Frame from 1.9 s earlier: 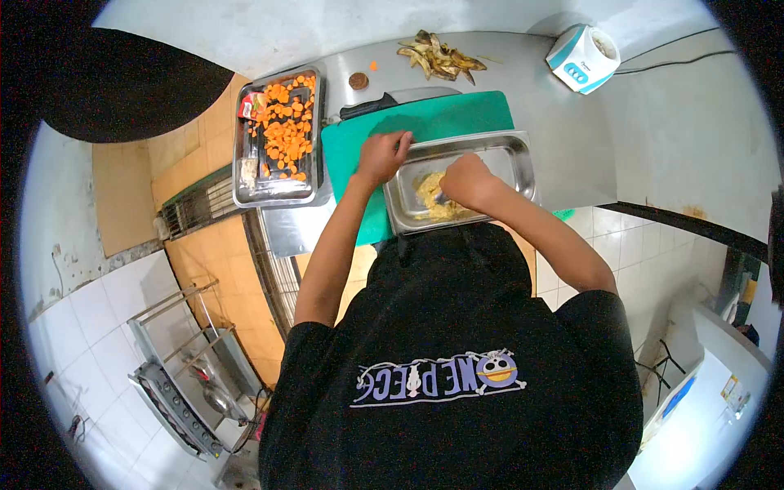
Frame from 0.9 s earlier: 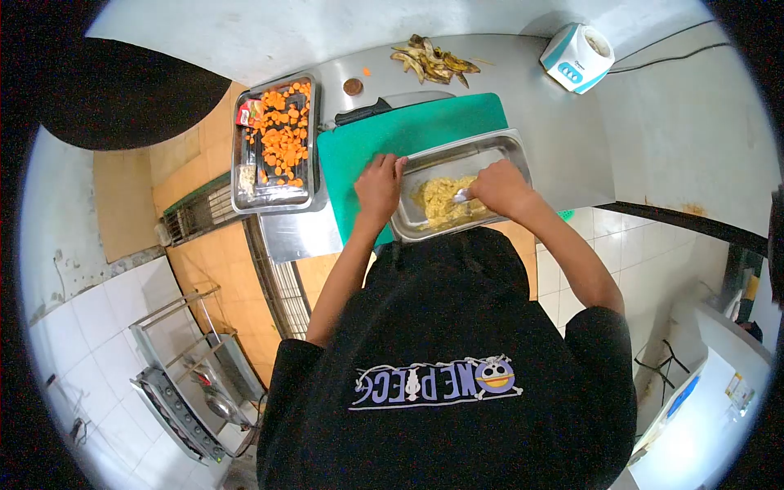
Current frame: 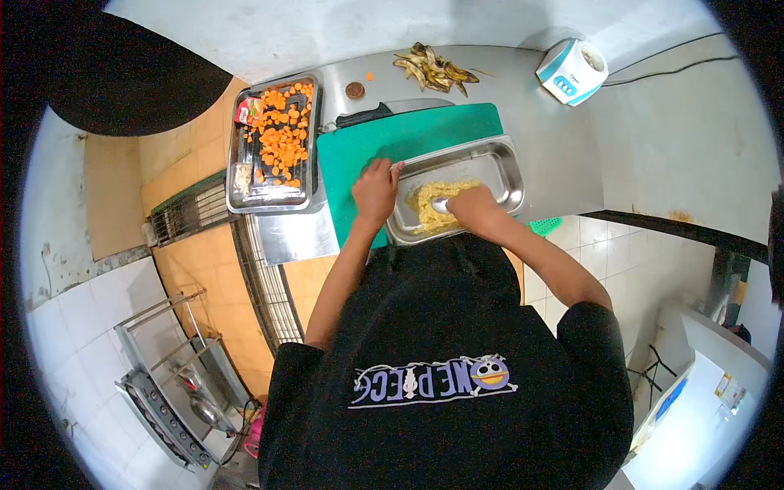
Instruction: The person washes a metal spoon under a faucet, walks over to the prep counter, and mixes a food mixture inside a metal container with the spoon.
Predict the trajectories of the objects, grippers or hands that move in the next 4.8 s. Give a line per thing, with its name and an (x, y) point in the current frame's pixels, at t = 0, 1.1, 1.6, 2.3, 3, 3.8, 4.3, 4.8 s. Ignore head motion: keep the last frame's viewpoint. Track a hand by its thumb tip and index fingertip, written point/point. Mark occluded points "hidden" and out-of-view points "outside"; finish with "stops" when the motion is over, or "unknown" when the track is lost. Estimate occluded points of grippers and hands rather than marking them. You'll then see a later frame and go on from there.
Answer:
metal spoon: (446, 205) (441, 187) (451, 204) (447, 200) (456, 180) (454, 204) (460, 172) (467, 179)
right hand: (459, 204)/(459, 202) (454, 198)/(450, 198) (468, 208)/(460, 206) (460, 202)/(462, 202) (467, 188)/(465, 189) (465, 199)/(471, 199) (474, 178)/(472, 179) (484, 186)/(475, 183)

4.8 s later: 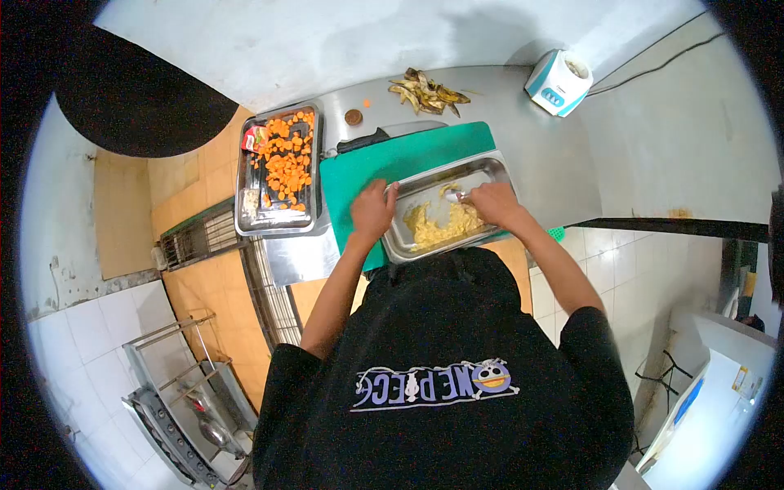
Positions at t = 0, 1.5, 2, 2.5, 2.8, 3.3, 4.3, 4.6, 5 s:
metal spoon: (463, 196) (429, 214) (450, 205) (456, 218) (466, 200) (455, 199) stops
left hand: (396, 186)/(386, 194) (389, 193)/(376, 188) (386, 213)/(374, 216) (383, 198)/(371, 200) stops
right hand: (480, 202)/(471, 200) (442, 220)/(444, 219) (457, 213)/(463, 212) (468, 218)/(472, 216) (485, 201)/(475, 197) (466, 206)/(464, 195) (462, 207)/(461, 205) stops

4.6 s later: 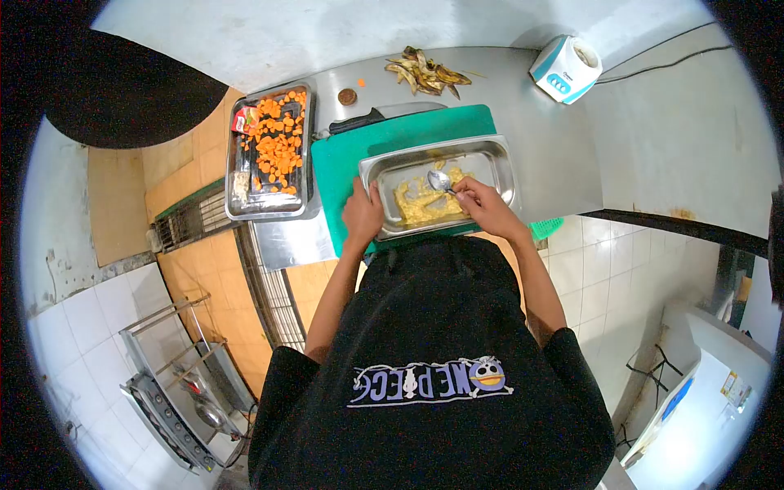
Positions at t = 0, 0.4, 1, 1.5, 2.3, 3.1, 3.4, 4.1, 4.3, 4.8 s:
metal spoon: (450, 189) (451, 190) (476, 183) (442, 174) (441, 182) (417, 205) (474, 175) (419, 208) (449, 179) (453, 174)
left hand: (374, 183)/(360, 181) (374, 183)/(361, 182) (374, 183)/(361, 180) (373, 182)/(361, 183) (376, 184)/(359, 166) (380, 158)/(383, 152) stops
right hand: (458, 197)/(457, 195) (459, 198)/(457, 195) (485, 193)/(480, 184) (452, 191)/(446, 183) (456, 197)/(443, 188) (435, 209)/(431, 205) (484, 189)/(476, 180) (438, 211)/(429, 205) (460, 192)/(451, 186) (466, 182)/(458, 178)

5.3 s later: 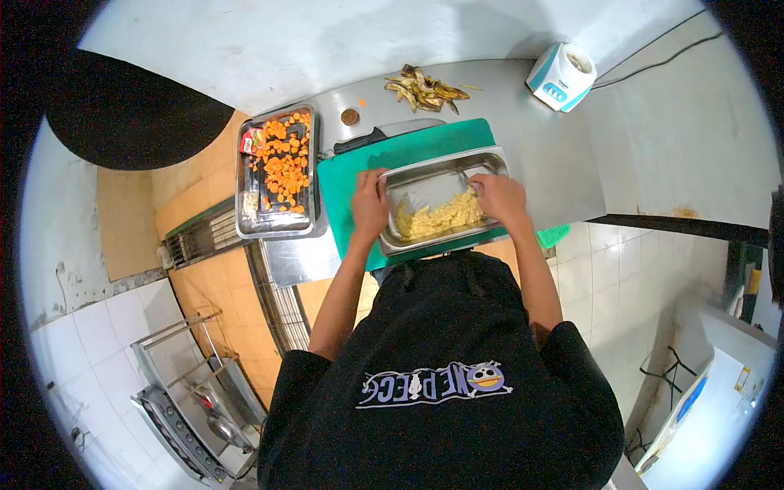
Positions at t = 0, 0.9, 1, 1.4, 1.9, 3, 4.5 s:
metal spoon: (472, 183) (483, 179) (483, 177) (479, 176) (474, 176) (427, 208) (457, 196)
right hand: (480, 187)/(474, 183) (492, 184)/(486, 180) (492, 183)/(485, 179) (488, 181)/(482, 178) (483, 179)/(479, 176) (443, 216)/(433, 212) (471, 203)/(473, 203)

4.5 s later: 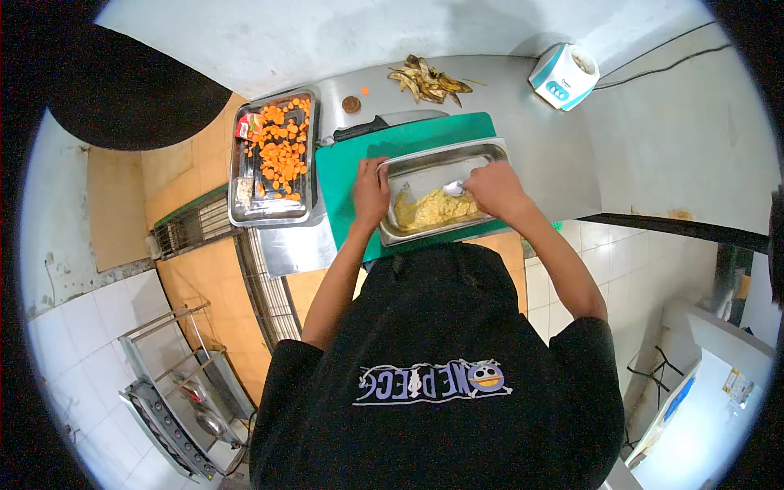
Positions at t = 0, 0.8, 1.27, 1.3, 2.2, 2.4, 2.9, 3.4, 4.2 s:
metal spoon: (459, 187) (465, 197) (458, 206) (457, 205) (466, 200) (471, 181) (467, 178) (479, 185) (492, 177)
right hand: (473, 195)/(475, 195) (480, 195)/(479, 195) (462, 201)/(475, 190) (461, 199)/(473, 189) (474, 196)/(482, 189) (472, 181)/(481, 173) (471, 177)/(483, 171) (487, 178)/(492, 173) (500, 174)/(505, 171)

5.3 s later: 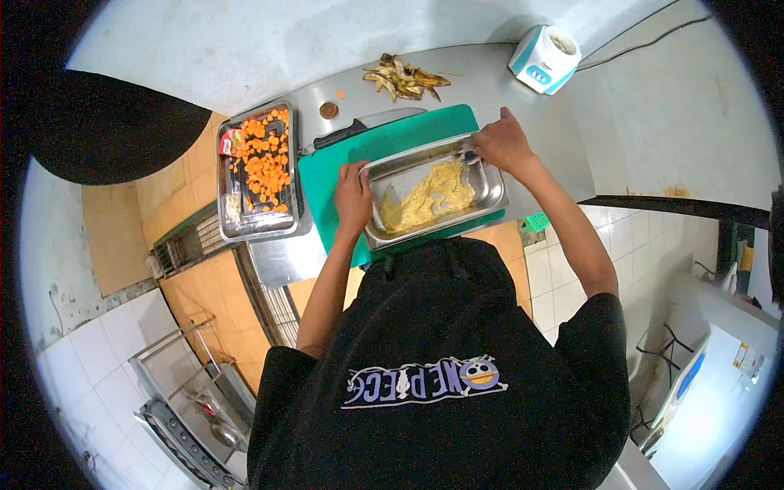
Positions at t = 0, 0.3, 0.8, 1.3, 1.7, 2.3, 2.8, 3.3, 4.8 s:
rectangular steel pan with yellow mash: (434, 190) (434, 189) (433, 188) (433, 189) (429, 189) (431, 189) (429, 188) (404, 193) (382, 216)
metal spoon: (473, 154) (472, 160) (452, 166) (421, 201) (439, 181) (429, 176) (426, 171) (410, 179) (425, 176)
left hand: (366, 170)/(366, 164) (365, 169)/(365, 164) (365, 170)/(367, 163) (365, 170)/(365, 163) (365, 170)/(365, 164) (365, 170)/(365, 164) (363, 172)/(362, 168) (335, 187)/(330, 182) (335, 256)/(335, 267)
right hand: (482, 148)/(488, 151) (478, 151)/(483, 154) (461, 165)/(467, 165) (428, 194)/(432, 192) (457, 183)/(454, 177) (449, 182)/(442, 177) (443, 183)/(435, 172) (427, 186)/(419, 180) (432, 172)/(428, 165)

